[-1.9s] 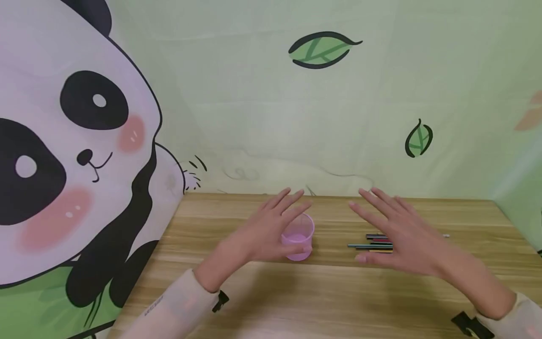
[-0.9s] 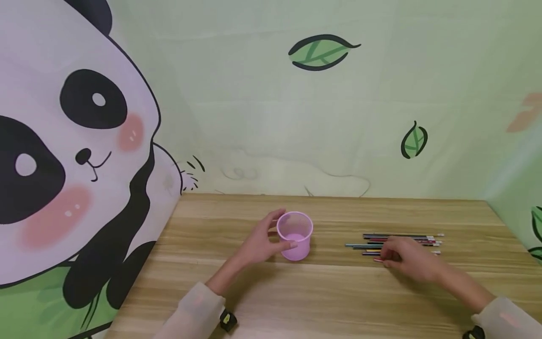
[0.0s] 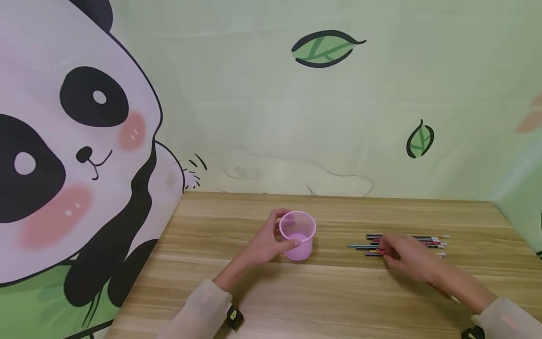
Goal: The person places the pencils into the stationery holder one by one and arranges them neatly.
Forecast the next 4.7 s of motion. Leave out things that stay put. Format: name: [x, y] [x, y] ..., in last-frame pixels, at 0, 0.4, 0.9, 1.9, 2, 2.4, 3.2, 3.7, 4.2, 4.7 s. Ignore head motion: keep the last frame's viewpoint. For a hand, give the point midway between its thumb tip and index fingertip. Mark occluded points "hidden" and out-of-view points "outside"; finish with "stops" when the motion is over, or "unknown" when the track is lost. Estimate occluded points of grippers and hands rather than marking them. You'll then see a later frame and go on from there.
red striped pencil: [416, 275] [378, 240] [326, 203] [300, 221] stops
dark blue pencil: [403, 255] [403, 255] [403, 255] [403, 255] [403, 255] [403, 255] [403, 255] [404, 256] [404, 261] [402, 271]
right hand: [370, 247] [354, 216] [323, 179] [297, 200] [296, 201] [301, 206] [359, 242] [364, 248] [361, 254] [360, 255]

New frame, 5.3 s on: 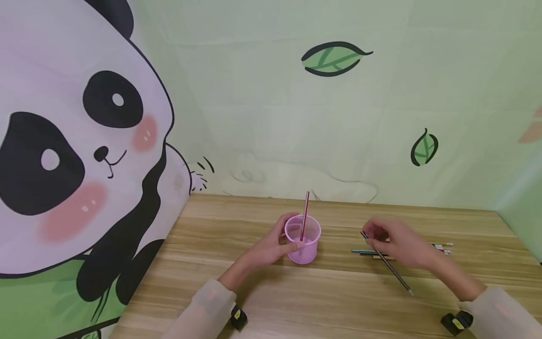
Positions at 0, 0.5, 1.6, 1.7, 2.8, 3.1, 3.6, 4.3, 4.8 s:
dark blue pencil: [387, 263] [345, 219] [312, 222] [311, 222] [306, 220] stops
yellow pencil: [411, 259] [411, 259] [411, 259] [411, 259] [411, 259] [411, 259] [411, 259] [412, 265] [410, 273]
right hand: [355, 234] [339, 193] [309, 202] [308, 203] [319, 212] [338, 224] [366, 244] [369, 256] [367, 259]

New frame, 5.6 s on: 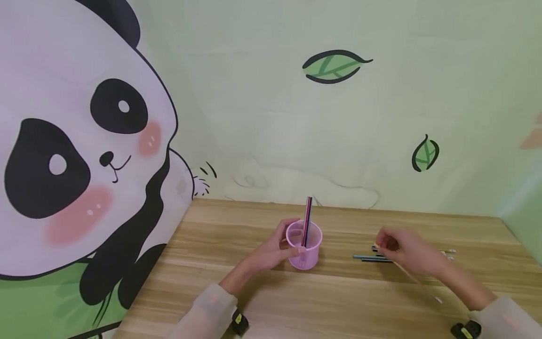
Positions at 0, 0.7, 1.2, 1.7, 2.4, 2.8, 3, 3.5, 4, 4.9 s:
yellow pencil: [407, 273] [352, 234] [336, 203] [324, 215] [316, 226] [313, 226] [312, 227] stops
right hand: [366, 243] [336, 204] [333, 180] [327, 186] [314, 205] [311, 208] [309, 212] [312, 219] [337, 236] [359, 258]

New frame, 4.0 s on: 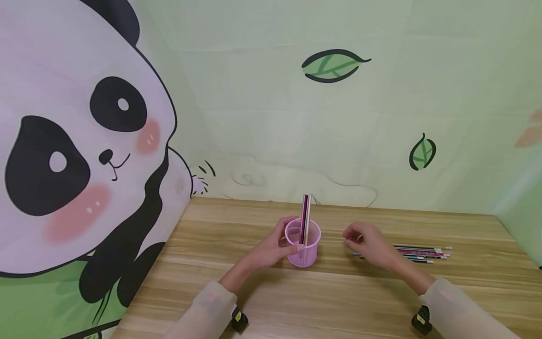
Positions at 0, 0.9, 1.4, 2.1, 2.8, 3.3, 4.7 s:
black striped pencil: [396, 259] [397, 264] [397, 269] [396, 275] [376, 252] [341, 211] [315, 224]
right hand: [335, 234] [357, 256] [354, 259] [355, 258] [347, 229] [338, 187] [312, 205]

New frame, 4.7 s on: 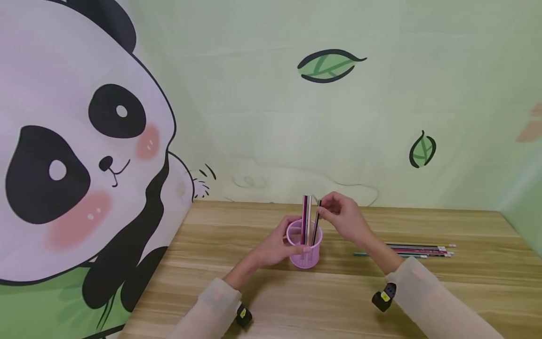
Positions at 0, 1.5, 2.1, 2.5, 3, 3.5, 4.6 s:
teal pencil: [390, 255] [390, 255] [390, 255] [392, 260] [392, 265] [391, 270] [372, 249]
right hand: [312, 206] [349, 244] [349, 248] [348, 252] [348, 254] [349, 253] [346, 213]

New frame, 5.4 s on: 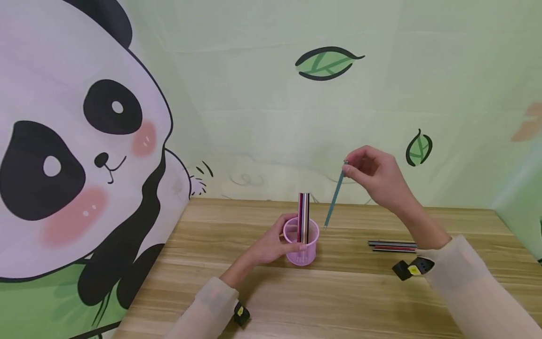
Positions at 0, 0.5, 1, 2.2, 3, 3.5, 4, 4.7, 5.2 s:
teal pencil: [335, 195] [322, 210] [315, 222] [309, 221] stops
black pencil with white eraser: [407, 251] [407, 251] [407, 251] [407, 251] [407, 251] [409, 254] [408, 264] [407, 260] [354, 233]
right hand: [336, 167] [324, 180] [310, 198] [325, 221] [363, 241] [367, 247] [366, 250] [362, 233] [341, 202]

